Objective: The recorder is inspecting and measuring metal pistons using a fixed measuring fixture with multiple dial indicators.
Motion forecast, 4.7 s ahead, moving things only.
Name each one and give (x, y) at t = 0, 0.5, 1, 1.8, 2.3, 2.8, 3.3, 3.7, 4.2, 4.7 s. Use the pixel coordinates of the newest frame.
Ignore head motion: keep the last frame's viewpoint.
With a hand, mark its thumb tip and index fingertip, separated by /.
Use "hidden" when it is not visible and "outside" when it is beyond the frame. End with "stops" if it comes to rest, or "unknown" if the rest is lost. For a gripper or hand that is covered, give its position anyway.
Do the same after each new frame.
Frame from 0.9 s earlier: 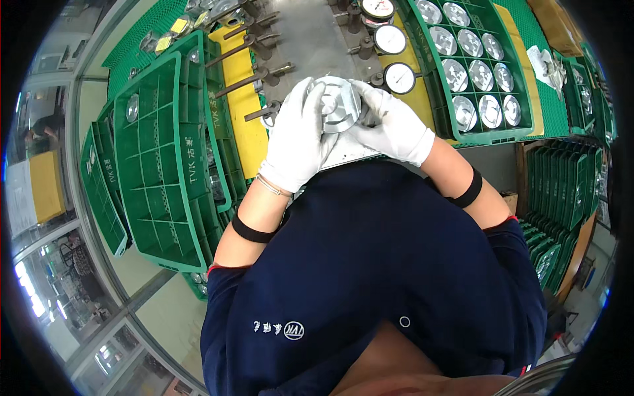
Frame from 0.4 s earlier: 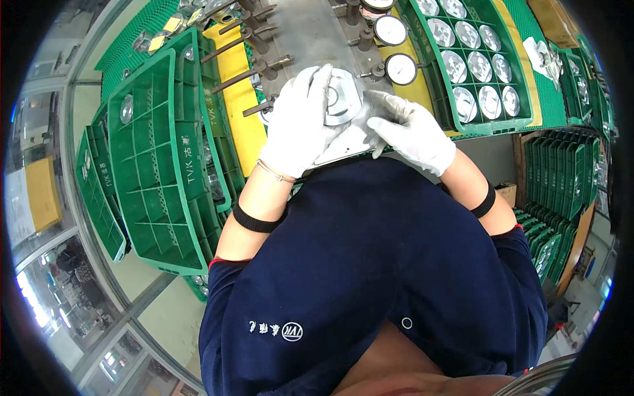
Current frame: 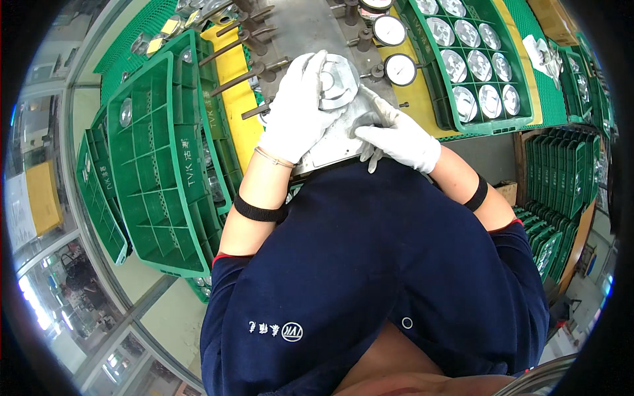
silver metal piston: (333, 81) (332, 81) (342, 83) outside (476, 9) stops
silver metal piston: (126, 112) (126, 112) (126, 112) (126, 112) (126, 112) (138, 103) (86, 163) (109, 256) (149, 265) (252, 203)
left hand: (341, 105)/(323, 53) (340, 105)/(321, 52) (345, 104)/(332, 52) (252, 207)/(212, 186) (116, 162)/(99, 151) (143, 110)/(132, 99) (102, 170)/(65, 153) (136, 248)/(87, 253) (191, 254)/(112, 254) (263, 240)/(214, 163)
right hand: (358, 133)/(358, 89) (356, 131)/(358, 88) (361, 129)/(361, 86) (466, 4)/outside (491, 27)/(481, 8) (541, 188)/(538, 180) (465, 80)/(461, 54) (403, 37)/(383, 5) (380, 82)/(343, 43) (318, 203)/(226, 194)

